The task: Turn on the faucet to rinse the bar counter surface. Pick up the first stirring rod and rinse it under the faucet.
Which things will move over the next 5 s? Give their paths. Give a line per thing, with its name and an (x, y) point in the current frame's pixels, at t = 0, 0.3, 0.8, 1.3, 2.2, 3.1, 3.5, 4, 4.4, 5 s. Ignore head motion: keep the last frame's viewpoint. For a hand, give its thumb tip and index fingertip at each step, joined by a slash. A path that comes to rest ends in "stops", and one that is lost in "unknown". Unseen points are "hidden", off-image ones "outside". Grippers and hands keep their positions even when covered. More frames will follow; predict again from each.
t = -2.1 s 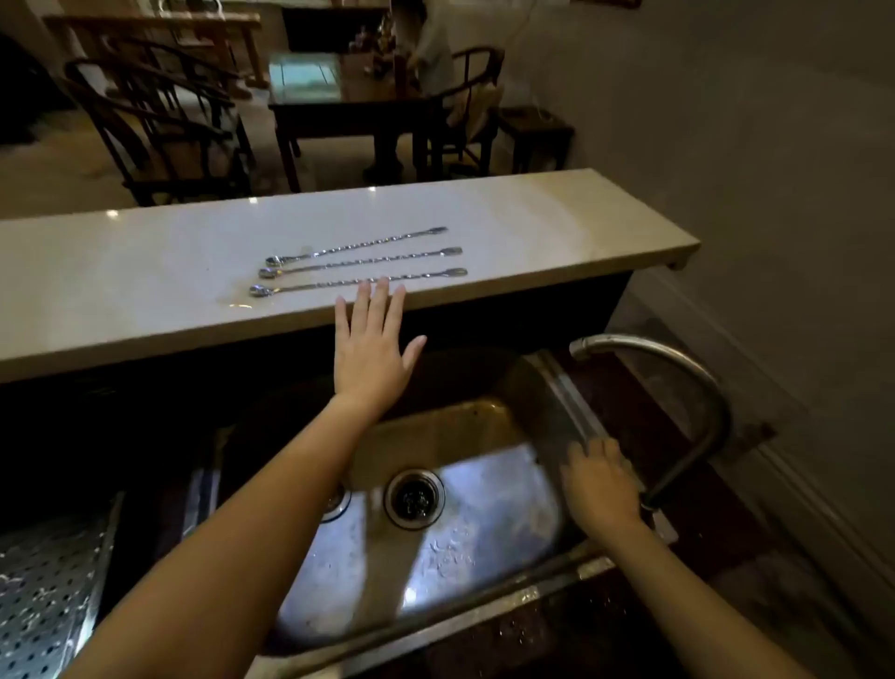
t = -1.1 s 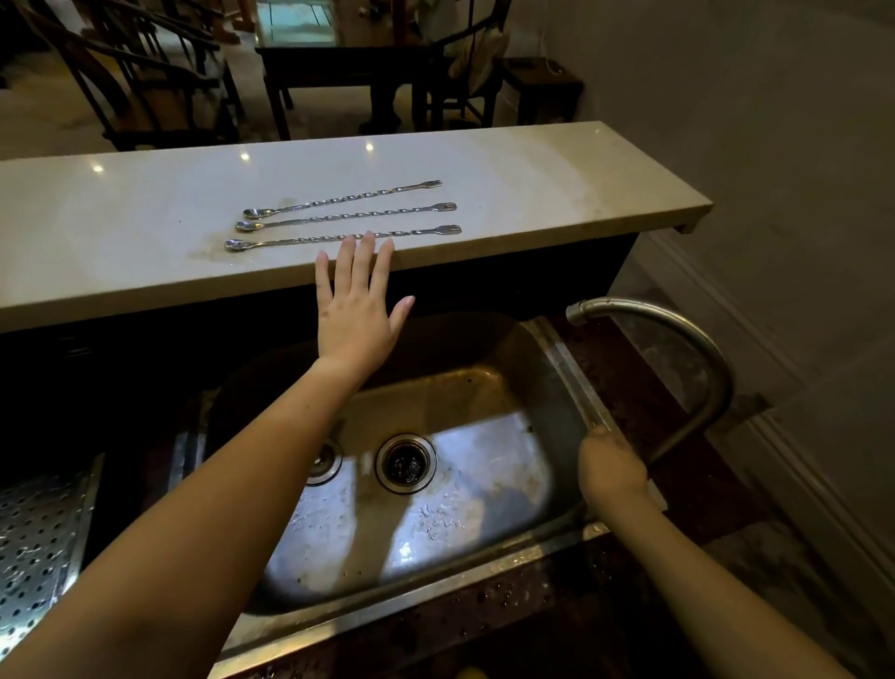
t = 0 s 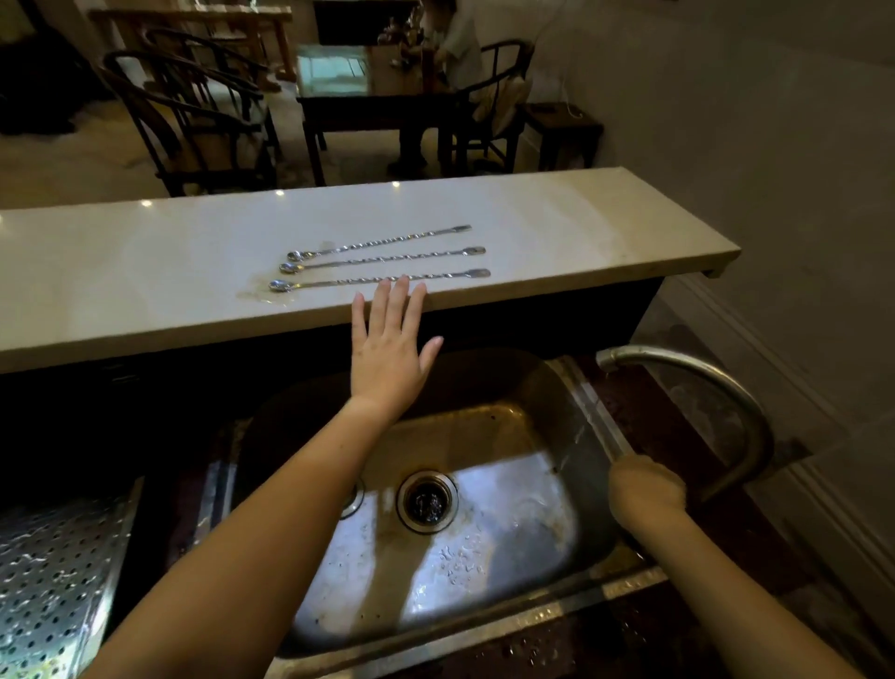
twisted metal stirring rod: (379, 279) (379, 279) (378, 280) (386, 277) (546, 422) (581, 450) (598, 432) (602, 426) (591, 397) (532, 396)
metal faucet handle: (650, 504) (646, 528) stops
left hand: (438, 334)/(415, 282) (435, 332)/(414, 280) (430, 334)/(400, 283) (431, 336)/(399, 286) (536, 350)/(553, 339) (610, 388)/(629, 395) (599, 381)/(627, 379) (607, 378)/(623, 374) (581, 333)/(595, 334) (430, 349)/(454, 356)
right hand: (621, 485)/(625, 470) (513, 382)/(520, 380) (427, 273)/(425, 271) (431, 276)/(433, 275) (544, 467)/(543, 465) (565, 434)/(553, 423) (581, 394)/(570, 374) (591, 381)/(578, 366) (572, 413)/(556, 421) (568, 396)/(577, 435)

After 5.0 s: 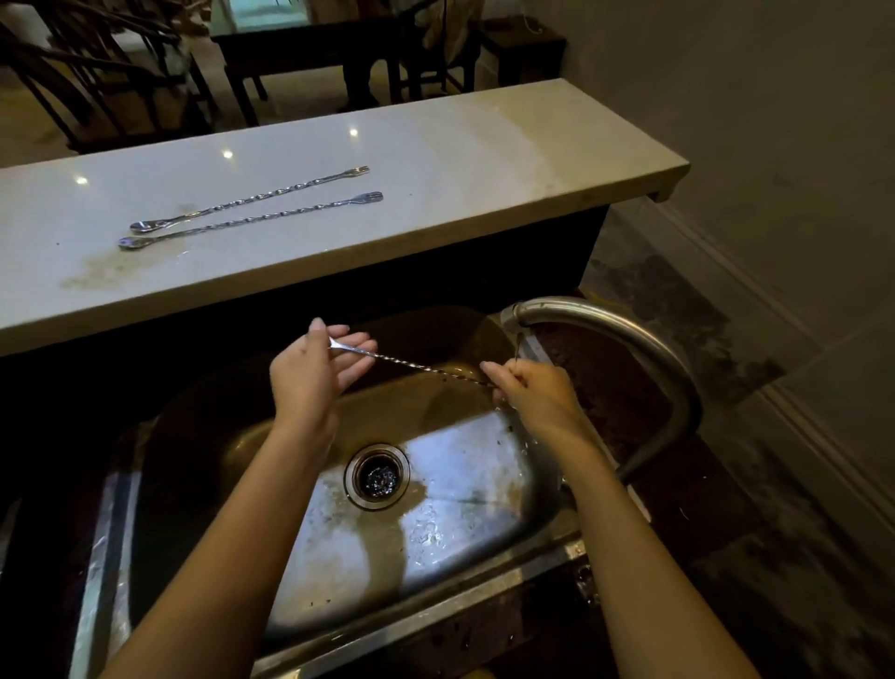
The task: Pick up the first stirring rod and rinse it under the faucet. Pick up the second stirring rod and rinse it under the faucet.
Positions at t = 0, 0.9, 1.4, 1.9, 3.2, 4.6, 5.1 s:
twisted metal stirring rod: (427, 368) (512, 406) (485, 371) (480, 436) (474, 466) stops
twisted metal stirring rod: (255, 218) (255, 218) (255, 218) (255, 218) (255, 218) (324, 209) (476, 398)
left hand: (317, 322)/(348, 327) (531, 359)/(553, 344) (421, 277)/(430, 261) (334, 287)/(293, 232) (343, 293)/(292, 223) (320, 238)/(292, 211) (461, 310)/(488, 306)
right hand: (485, 359)/(498, 402) (498, 410)/(503, 395) (491, 389)/(474, 386) (482, 435)/(477, 427) (372, 281)/(394, 283) (390, 254)/(389, 251) (479, 430)/(476, 424)

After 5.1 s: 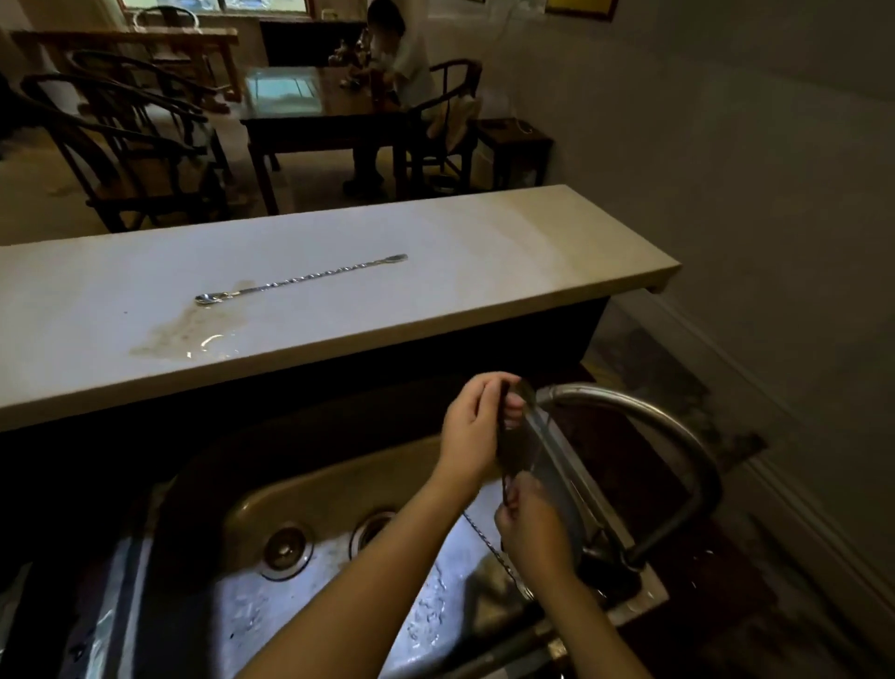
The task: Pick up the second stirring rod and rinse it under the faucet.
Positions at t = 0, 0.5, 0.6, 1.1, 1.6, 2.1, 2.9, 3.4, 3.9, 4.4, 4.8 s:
twisted metal stirring rod: (505, 469) (522, 484) (521, 482) (539, 481) (533, 461) (533, 419) (538, 431) (488, 480) (481, 507) (458, 499) (458, 499)
left hand: (496, 387)/(519, 384) (563, 432)/(576, 439) (557, 421)/(568, 436) (555, 408)/(573, 425) (540, 404)/(551, 396) (529, 412)/(551, 413) (529, 405)/(548, 415) (368, 345)/(340, 300) (372, 346)/(341, 305) (381, 348)/(341, 300) (371, 339)/(342, 299)
right hand: (501, 500)/(498, 493) (512, 481)/(509, 460) (511, 474)/(502, 469) (535, 435)/(510, 423) (526, 426)/(509, 418) (570, 449)/(553, 453) (518, 471)/(503, 468) (495, 500)/(488, 502) (500, 520)/(502, 523) (467, 485)/(474, 474) (426, 334)/(441, 339)

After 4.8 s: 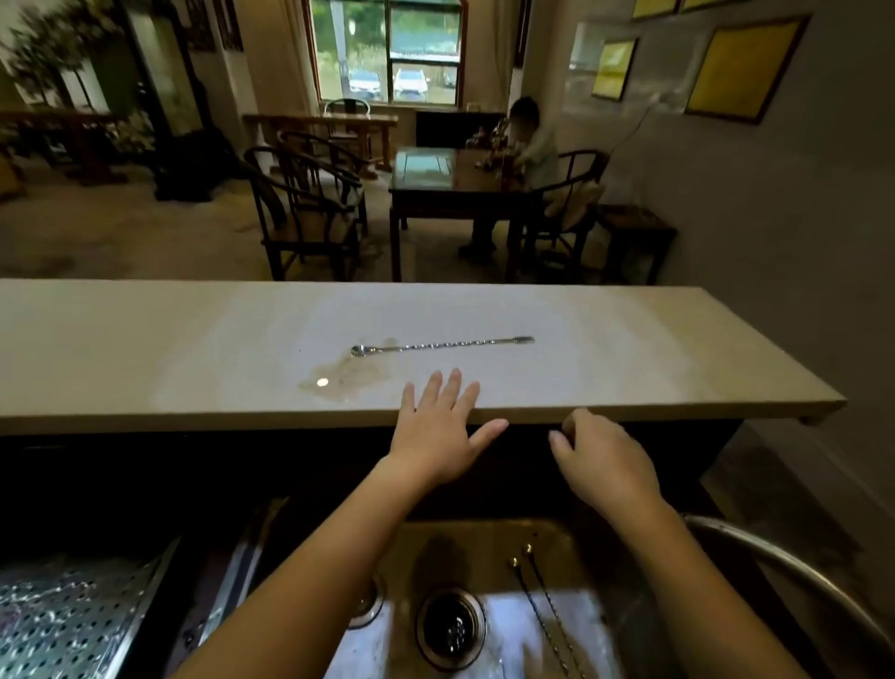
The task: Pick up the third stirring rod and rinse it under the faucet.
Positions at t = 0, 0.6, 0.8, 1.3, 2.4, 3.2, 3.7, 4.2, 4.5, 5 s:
twisted metal stirring rod: (558, 620) (558, 620) (558, 620) (558, 620) (640, 631) (636, 580) (625, 538) (581, 555) (527, 594) (512, 606)
twisted metal stirring rod: (443, 344) (444, 345) (448, 348) (473, 334) (645, 634) (643, 584) (632, 541) (587, 556) (533, 593) (518, 605)
left hand: (499, 420)/(475, 375) (486, 416)/(475, 381) (486, 418)/(475, 380) (488, 422)/(474, 380) (670, 569)/(685, 611) (653, 529)/(671, 528) (652, 526)/(671, 547) (594, 521)/(619, 549) (537, 540)/(561, 551) (518, 559)/(539, 556)
right hand: (552, 427)/(564, 434) (456, 339)/(450, 334) (455, 339)/(449, 337) (484, 327)/(480, 329) unknown

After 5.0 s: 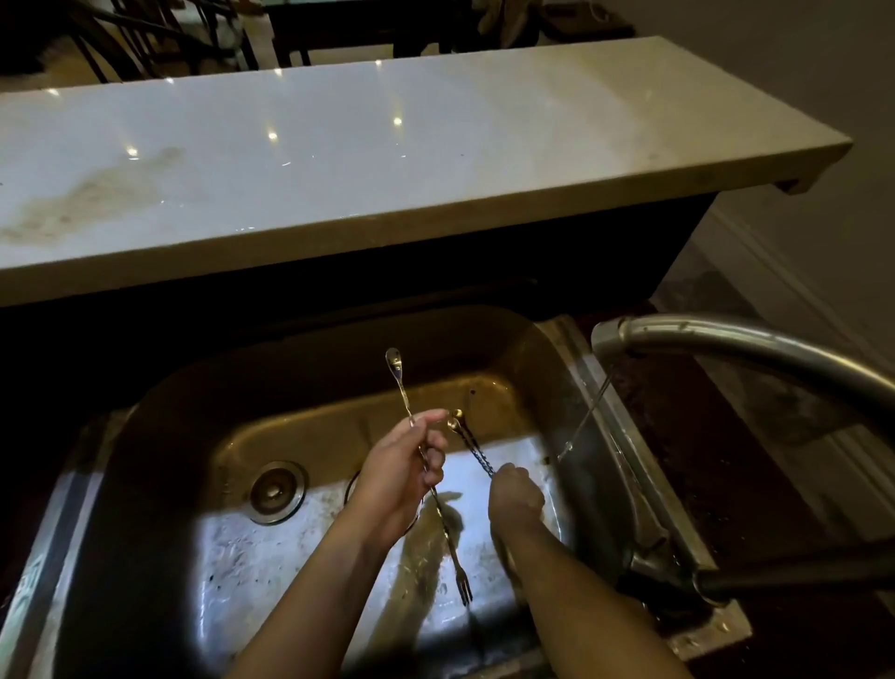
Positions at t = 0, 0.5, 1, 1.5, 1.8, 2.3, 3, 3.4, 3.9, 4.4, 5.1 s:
twisted metal stirring rod: (495, 484) (517, 447) (536, 441) (537, 508) (504, 495) (498, 514) (516, 514) (530, 495) (493, 409) (468, 416) (451, 397)
twisted metal stirring rod: (428, 473) (461, 461) (538, 441) (556, 495) (523, 488) (515, 509) (540, 522) (548, 508) (496, 400) (470, 420) (454, 392)
twisted metal stirring rod: (428, 473) (460, 459) (536, 443) (539, 505) (507, 494) (501, 514) (519, 515) (532, 499) (494, 411) (470, 418) (452, 398)
left hand: (427, 423)/(452, 415) (457, 403)/(488, 398) (541, 381)/(582, 383) (560, 407)/(591, 446) (540, 416)/(564, 455) (533, 437)/(549, 475) (573, 435)/(590, 492) (586, 416)/(595, 464) (480, 332)/(511, 361) (411, 385)/(425, 376) (431, 336)/(453, 335)
right hand: (502, 484)/(508, 469) (513, 456)/(514, 440) (536, 471)/(540, 431) (545, 329)/(541, 346) (551, 361)/(536, 355) (574, 386)/(550, 374) (573, 361)/(535, 361) (582, 335)/(566, 375) (514, 426)/(499, 413) (535, 419)/(525, 424) (575, 473)/(576, 480)

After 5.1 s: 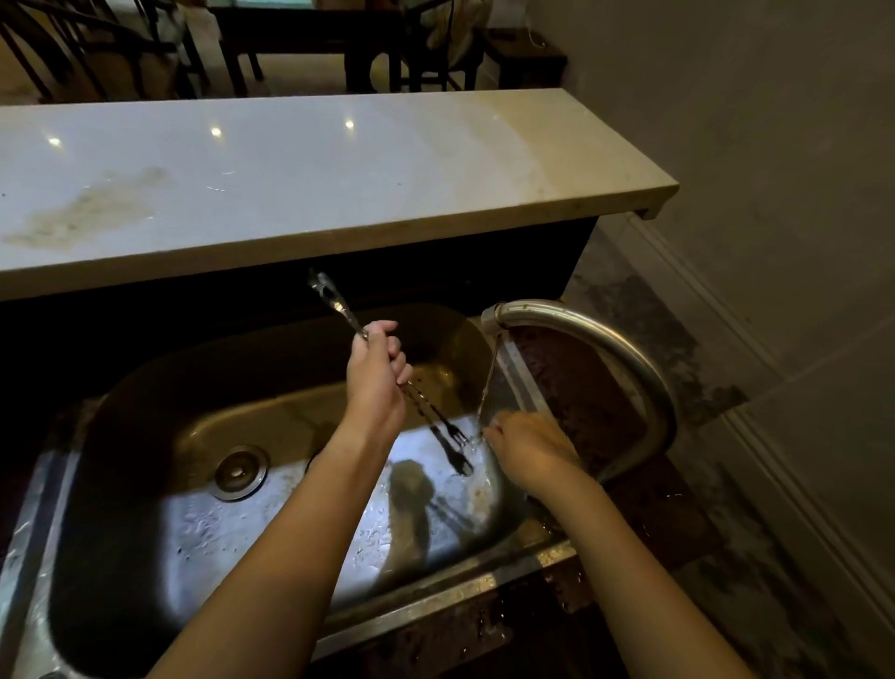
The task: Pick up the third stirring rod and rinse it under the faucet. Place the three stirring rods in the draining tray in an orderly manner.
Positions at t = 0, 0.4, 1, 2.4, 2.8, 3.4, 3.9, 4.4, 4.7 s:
twisted metal stirring rod: (394, 372) (462, 410) (461, 419) outside outside outside outside outside outside
twisted metal stirring rod: (394, 364) (470, 402) (473, 412) outside outside outside outside stops
twisted metal stirring rod: (394, 372) (462, 410) (461, 419) outside outside outside outside outside outside
left hand: (377, 325)/(394, 323) (477, 362)/(501, 378) (479, 373)/(495, 393) outside outside outside outside outside outside
right hand: (490, 428)/(492, 435) (534, 495)/(534, 462) (510, 471)/(519, 477) outside outside outside outside outside outside

